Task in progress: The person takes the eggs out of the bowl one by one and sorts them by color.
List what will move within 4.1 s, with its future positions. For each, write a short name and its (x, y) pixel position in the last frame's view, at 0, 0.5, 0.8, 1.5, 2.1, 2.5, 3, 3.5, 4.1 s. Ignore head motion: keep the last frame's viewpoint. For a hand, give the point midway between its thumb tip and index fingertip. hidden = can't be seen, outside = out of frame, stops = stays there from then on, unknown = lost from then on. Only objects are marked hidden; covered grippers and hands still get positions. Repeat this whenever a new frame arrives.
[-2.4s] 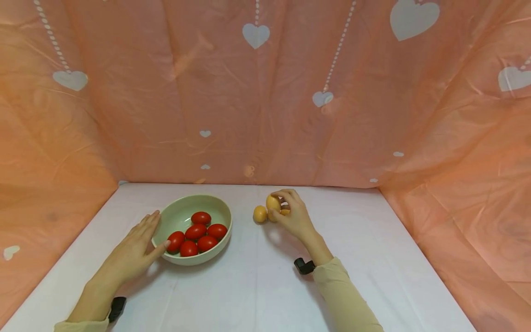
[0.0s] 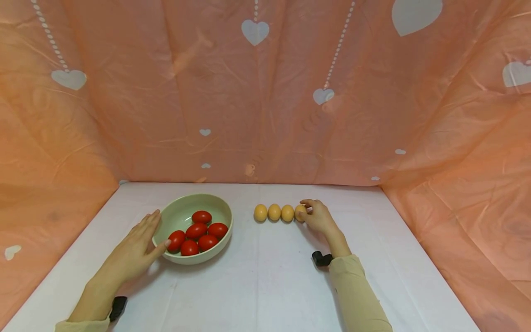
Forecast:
right hand: (296, 208) (297, 202) (291, 197) (256, 200) (219, 205) (201, 210) (193, 215) stops

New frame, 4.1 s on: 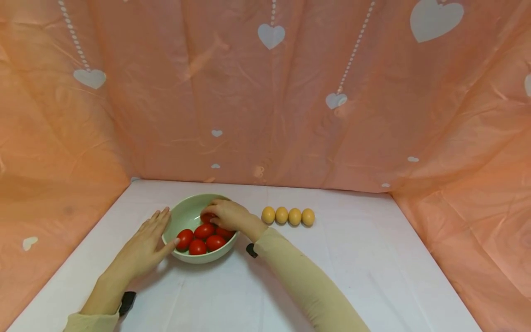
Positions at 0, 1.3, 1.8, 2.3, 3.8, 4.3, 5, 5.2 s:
red egg: (207, 218) (217, 212) (234, 212) (256, 216) (272, 244) stops
right hand: (202, 218) (210, 212) (227, 212) (247, 215) (261, 239) (261, 237) stops

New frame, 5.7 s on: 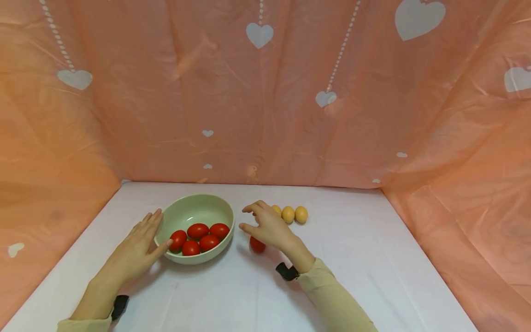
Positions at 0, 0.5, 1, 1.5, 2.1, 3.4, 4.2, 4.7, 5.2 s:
red egg: (197, 231) (197, 231) (197, 231) (196, 230) (196, 227) (250, 216) (266, 246) stops
right hand: (238, 219) (204, 224) (192, 229) (192, 232) (190, 230) (241, 218) (257, 252) stops

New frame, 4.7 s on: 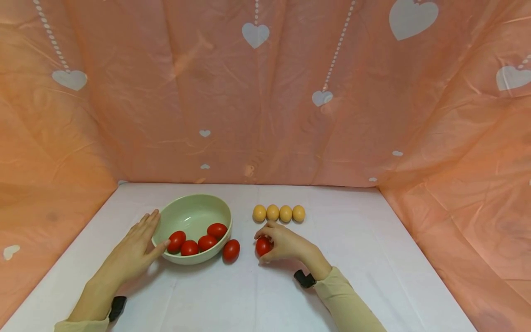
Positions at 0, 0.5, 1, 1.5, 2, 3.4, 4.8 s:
red egg: (231, 251) (231, 251) (231, 251) (231, 251) (231, 251) (244, 247) (239, 248)
right hand: (255, 252) (254, 251) (254, 251) (253, 249) (249, 242) (240, 247) (207, 236)

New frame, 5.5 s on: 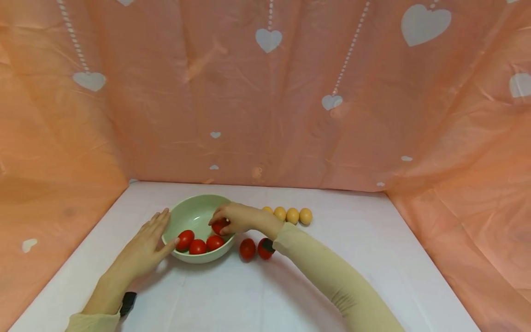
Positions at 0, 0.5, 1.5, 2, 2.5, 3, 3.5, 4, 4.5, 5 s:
red egg: (221, 226) (227, 218) (281, 225) (288, 241) stops
right hand: (212, 230) (219, 219) (273, 224) (278, 239) (276, 245) (276, 244) (275, 240) (267, 223) (238, 224) (215, 234)

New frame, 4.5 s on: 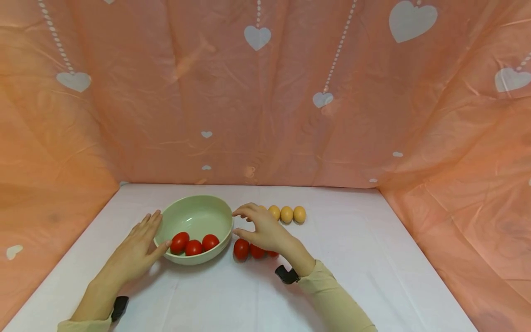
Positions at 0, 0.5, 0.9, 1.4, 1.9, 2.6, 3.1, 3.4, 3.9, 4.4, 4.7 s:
red egg: (211, 243) (211, 243) (211, 243) (208, 242) (207, 241) (207, 235) (211, 225) (221, 221) (251, 219) (278, 225) (289, 230)
right hand: (230, 224) (207, 235) (202, 238) (202, 245) (201, 243) (198, 236) (203, 227) (215, 222) (246, 220) (272, 227) (283, 232)

